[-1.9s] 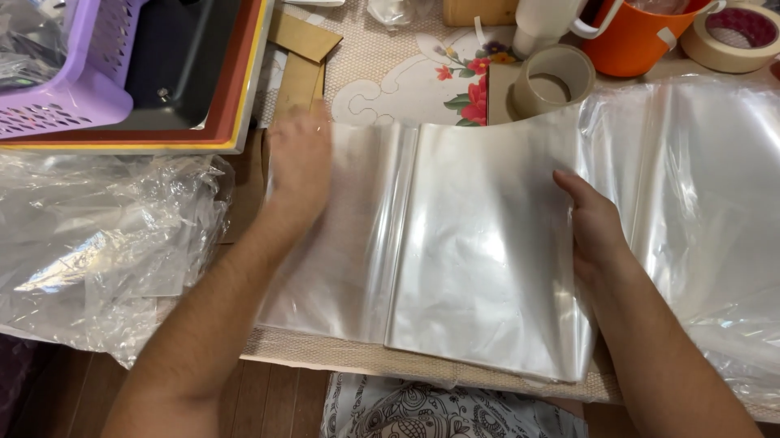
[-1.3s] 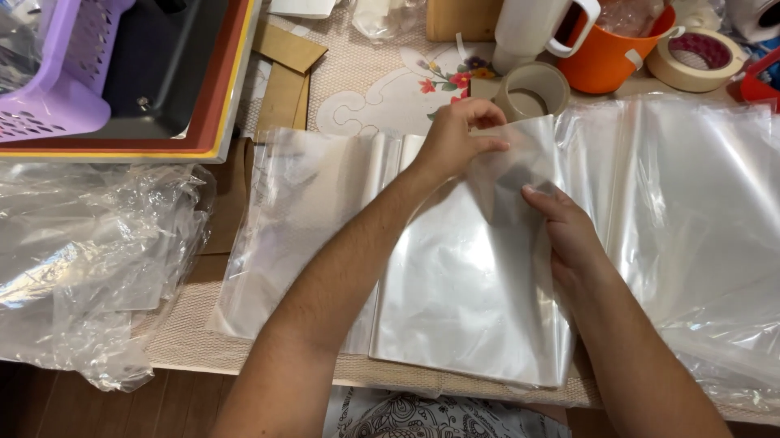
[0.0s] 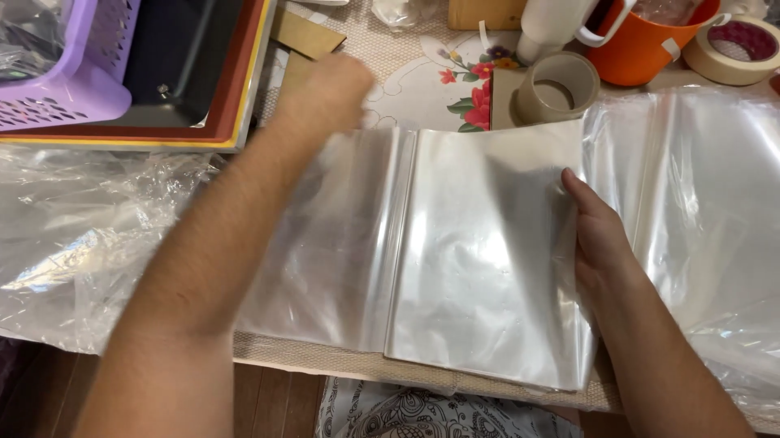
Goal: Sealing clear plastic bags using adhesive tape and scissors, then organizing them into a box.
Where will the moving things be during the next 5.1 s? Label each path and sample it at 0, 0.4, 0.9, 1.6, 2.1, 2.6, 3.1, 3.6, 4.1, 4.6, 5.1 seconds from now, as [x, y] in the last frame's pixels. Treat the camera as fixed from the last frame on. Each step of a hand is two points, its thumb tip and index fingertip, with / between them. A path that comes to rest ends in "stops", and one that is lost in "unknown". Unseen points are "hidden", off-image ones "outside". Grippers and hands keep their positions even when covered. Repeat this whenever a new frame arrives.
left hand: [361, 109]/[361, 102] [538, 145]/[543, 119] [484, 103]/[481, 102] [403, 113]/[393, 97] [553, 137]/[541, 119] [485, 75]/[483, 79] [295, 92]/[321, 52] [460, 143]/[471, 100] [530, 138]/[526, 124] [522, 130]/[512, 131] [341, 107]/[335, 97]
right hand: [564, 173]/[540, 179] [556, 175]/[544, 174] [553, 178]/[541, 175] stops

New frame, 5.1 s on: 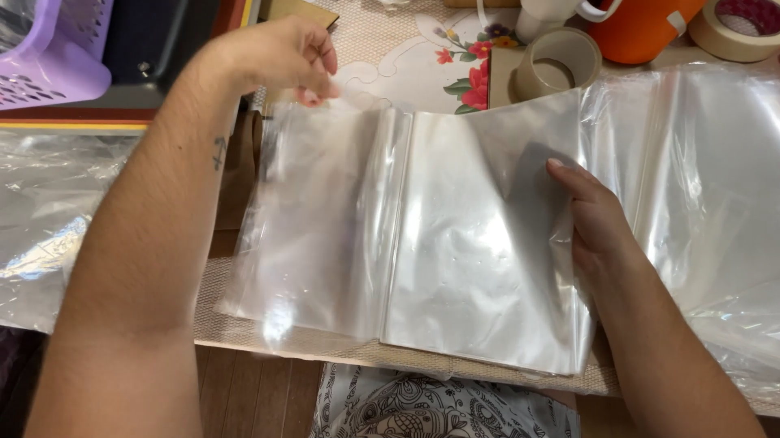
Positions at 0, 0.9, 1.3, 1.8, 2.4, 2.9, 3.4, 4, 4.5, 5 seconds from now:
left hand: [334, 90]/[328, 80] [524, 143]/[527, 93] [526, 112]/[519, 102] [525, 108]/[518, 109] [472, 184]/[479, 173] [479, 160]/[481, 153] [456, 155]/[465, 123] [439, 161]/[446, 159] [479, 152]/[466, 140] [445, 164]/[460, 160]
right hand: [550, 164]/[540, 161] [549, 159]/[531, 151] [536, 168]/[591, 99] [571, 135]/[582, 105] [543, 139]/[577, 107] [565, 124]/[567, 121] [536, 123]/[536, 115] [561, 126]/[563, 119] [516, 118]/[503, 130] [538, 147]/[552, 124]

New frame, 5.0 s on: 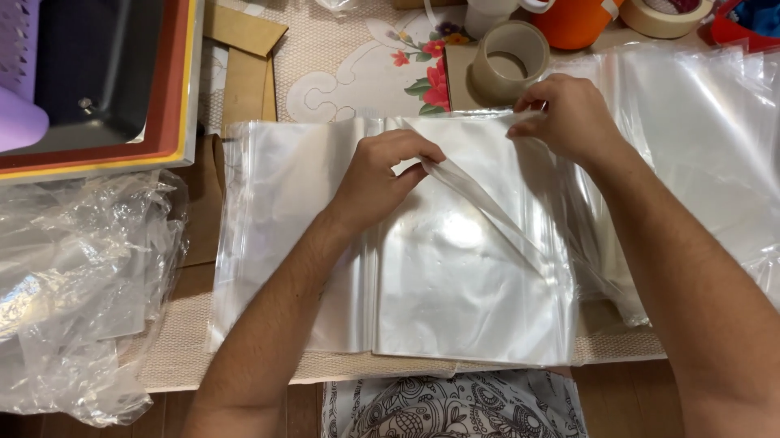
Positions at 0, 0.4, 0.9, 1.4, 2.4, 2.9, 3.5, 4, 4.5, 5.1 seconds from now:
left hand: [426, 165]/[441, 159] [424, 162]/[439, 159] [432, 162]/[443, 161] [437, 131]/[460, 168] [431, 143]/[455, 160] [420, 152]/[413, 136] [431, 147]/[441, 162] [436, 144]/[443, 161] [418, 154]/[415, 141] [421, 162]/[433, 149]
right hand: [508, 136]/[518, 112] [508, 126]/[512, 114] [509, 110]/[502, 108] [476, 132]/[480, 105] [480, 139]/[471, 116] [501, 147]/[513, 113] [500, 112]/[493, 105] [438, 193]/[434, 185] [505, 158]/[514, 112] [514, 123]/[507, 119]

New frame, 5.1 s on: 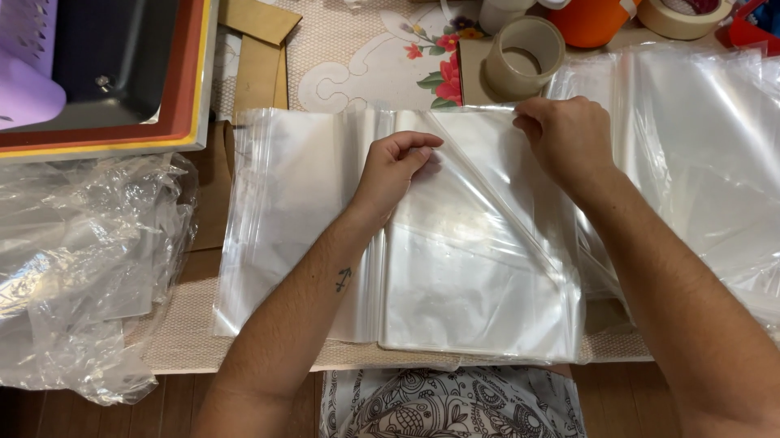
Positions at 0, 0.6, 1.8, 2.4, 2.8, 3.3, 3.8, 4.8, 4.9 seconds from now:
left hand: [431, 155]/[444, 143] [438, 132]/[444, 153] [433, 156]/[439, 144] [428, 140]/[432, 158] [439, 137]/[445, 152] [437, 153]/[443, 160] [444, 158]/[443, 162] [455, 167]/[457, 165] [454, 167]/[455, 164]
right hand: [525, 120]/[519, 116] [434, 183]/[436, 189] [517, 104]/[511, 100] [446, 170]/[459, 164] [470, 142]/[484, 140] [506, 154]/[507, 128] [529, 135]/[513, 133] [479, 202]/[481, 202] [470, 200]/[479, 199]

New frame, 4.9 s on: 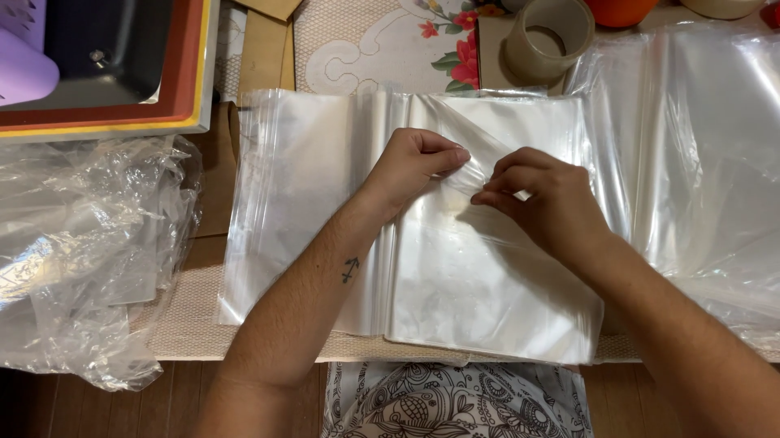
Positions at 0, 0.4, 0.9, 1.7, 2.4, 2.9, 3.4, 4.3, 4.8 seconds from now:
stack of clear plastic bags: [468, 225] [468, 225] [470, 226] [471, 225] [469, 222] [469, 227] [470, 228] [473, 227] [449, 235]
left hand: [467, 156]/[467, 153] [477, 157]/[472, 156] [469, 129]/[472, 155] [465, 123]/[469, 149] [455, 142]/[444, 96] [463, 122]/[466, 150] [463, 133]/[458, 151] [461, 131]/[451, 149] [340, 86]/[337, 88]
right hand: [483, 191]/[492, 191] [489, 180]/[506, 176] [487, 188]/[487, 174] [488, 180]/[483, 166] [525, 162]/[541, 109] [495, 182]/[485, 149] [508, 182]/[515, 160] [488, 197]/[479, 183] [432, 230]/[407, 214]

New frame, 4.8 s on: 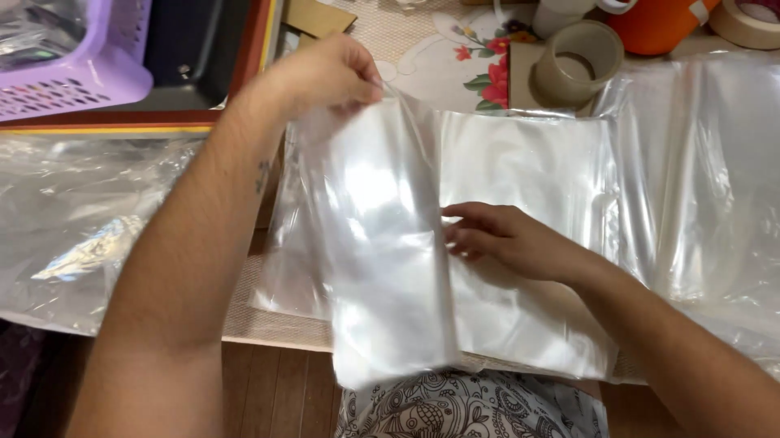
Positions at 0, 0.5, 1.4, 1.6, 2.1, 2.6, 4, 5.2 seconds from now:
stack of clear plastic bags: [473, 241] [479, 238] [493, 239] [491, 239] [489, 240] stops
left hand: [380, 98]/[377, 100] [418, 132]/[418, 109] [496, 163]/[483, 122] [504, 213]/[481, 167] [500, 212]/[482, 169] [455, 194]/[420, 145] [457, 181]/[456, 178] [435, 159]/[435, 161]
right hand: [457, 234]/[434, 219] [403, 275]/[403, 259] [482, 213]/[492, 180] [515, 201]/[559, 136] [516, 212]/[546, 141] [525, 190]/[524, 147] [532, 174]/[558, 131] [530, 174]/[575, 126]

